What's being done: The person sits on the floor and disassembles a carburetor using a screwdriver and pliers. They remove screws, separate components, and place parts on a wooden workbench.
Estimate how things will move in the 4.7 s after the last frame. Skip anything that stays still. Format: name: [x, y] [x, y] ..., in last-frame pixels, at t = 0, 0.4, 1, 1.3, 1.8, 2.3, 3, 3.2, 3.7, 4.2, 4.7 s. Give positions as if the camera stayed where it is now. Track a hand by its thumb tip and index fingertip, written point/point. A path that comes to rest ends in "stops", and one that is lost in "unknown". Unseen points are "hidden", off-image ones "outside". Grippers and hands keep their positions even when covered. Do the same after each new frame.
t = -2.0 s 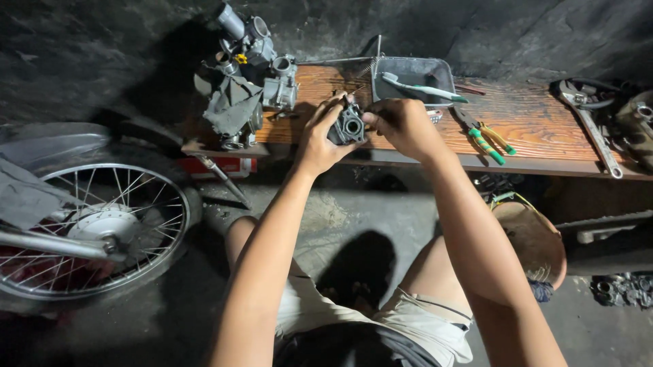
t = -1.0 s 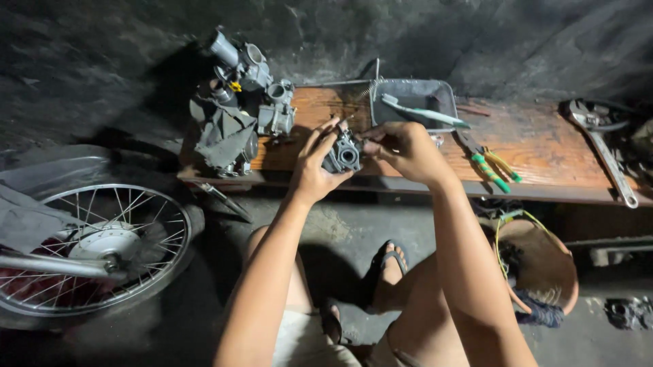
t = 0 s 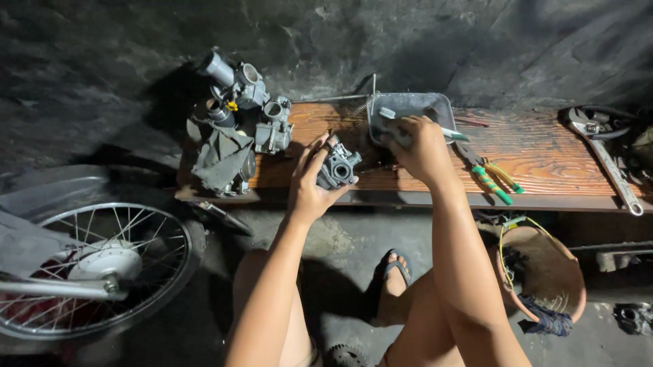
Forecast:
small gray metal carburetor: [338, 167] [338, 168] [355, 151] [352, 152] [342, 163] [337, 162] [330, 159] [333, 162] [333, 159] stops
left hand: [357, 179]/[333, 140] [355, 182]/[334, 141] [357, 163]/[346, 119] [365, 165]/[349, 123] [365, 194]/[336, 145] [357, 176]/[329, 142] [341, 174]/[319, 137] [342, 174]/[330, 135] [343, 172]/[324, 136] [347, 169]/[319, 136] [348, 168]/[323, 137]
right hand: [388, 143]/[390, 131] [364, 166]/[366, 159] [347, 170]/[366, 129] [355, 165]/[368, 136] [363, 171]/[364, 141] [349, 182]/[359, 164] [351, 175]/[355, 178] [351, 181]/[356, 184] [357, 169]/[356, 172] [355, 168]/[361, 161] [363, 160]/[363, 163]

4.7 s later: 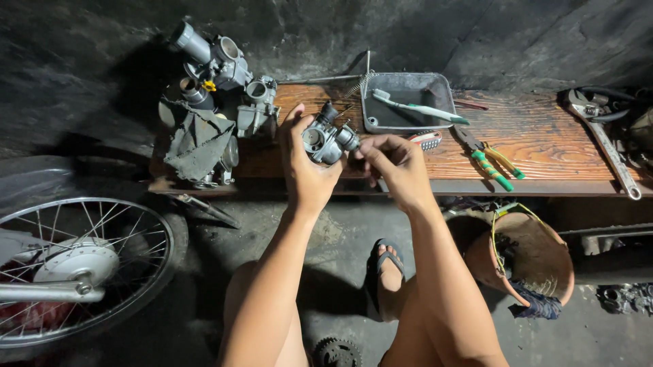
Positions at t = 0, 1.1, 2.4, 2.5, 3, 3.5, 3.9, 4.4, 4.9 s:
small gray metal carburetor: [328, 139] [323, 132] [318, 134] [317, 134] [318, 132] [327, 127] [330, 125] [329, 127] [325, 136]
screwdriver with stars-and-stripes handle: [421, 142] [421, 142] [421, 142] [421, 142] [412, 143] [404, 144] [401, 147] [402, 144] [376, 164]
left hand: [342, 154]/[314, 118] [341, 146]/[309, 112] [337, 148]/[302, 115] [336, 149]/[300, 116] [339, 146]/[298, 114] [350, 142]/[313, 107] [355, 136]/[309, 102] [352, 140]/[317, 98] [349, 146]/[315, 105]
right hand: [359, 145]/[359, 147] [350, 140]/[351, 142] [348, 146]/[354, 137] [345, 148]/[352, 139] [382, 122]/[394, 114] [411, 145]/[406, 137] [404, 160]/[405, 146] [407, 154]/[402, 140] [378, 172]/[376, 164]

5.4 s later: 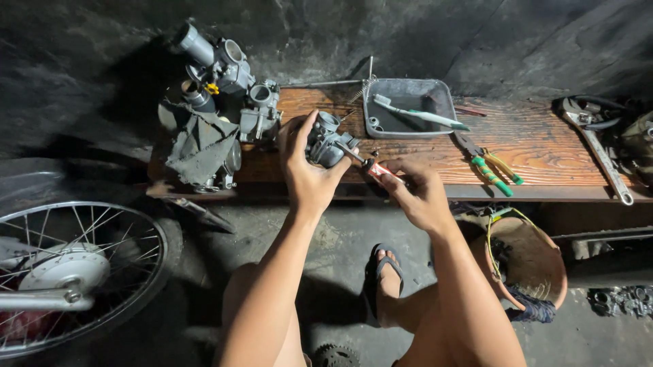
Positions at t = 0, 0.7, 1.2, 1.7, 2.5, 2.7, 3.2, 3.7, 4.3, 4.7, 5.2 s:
small gray metal carburetor: [329, 142] [325, 132] [332, 133] [329, 130] stops
screwdriver with stars-and-stripes handle: [382, 173] [377, 161] [379, 173] [382, 168] [380, 167] [386, 169] [389, 160] [394, 154] [393, 146] stops
left hand: [353, 152]/[318, 112] [352, 142]/[311, 102] [354, 144]/[321, 104] [354, 141]/[316, 104] [352, 140]/[315, 103] [354, 140]/[322, 101] [353, 138]/[318, 100] [353, 140]/[316, 102] [351, 136]/[312, 99] stops
right hand: [382, 174]/[377, 167] [377, 169]/[375, 158] [384, 160]/[378, 182] [388, 159]/[381, 174] [387, 160]/[380, 173] [394, 159]/[383, 176] [376, 173]/[388, 149] [424, 146]/[413, 138] [433, 139]/[422, 131] [434, 141]/[429, 130] [404, 161]/[434, 129]

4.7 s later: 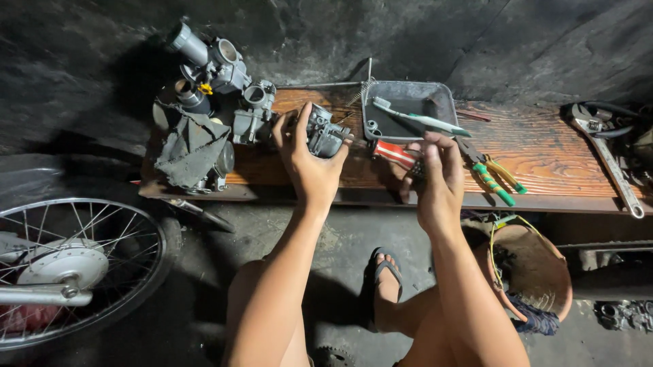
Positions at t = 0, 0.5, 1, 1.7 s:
right hand: [434, 149]/[428, 137] [400, 169]/[434, 137] [430, 148]/[428, 137] [402, 167]/[432, 139]

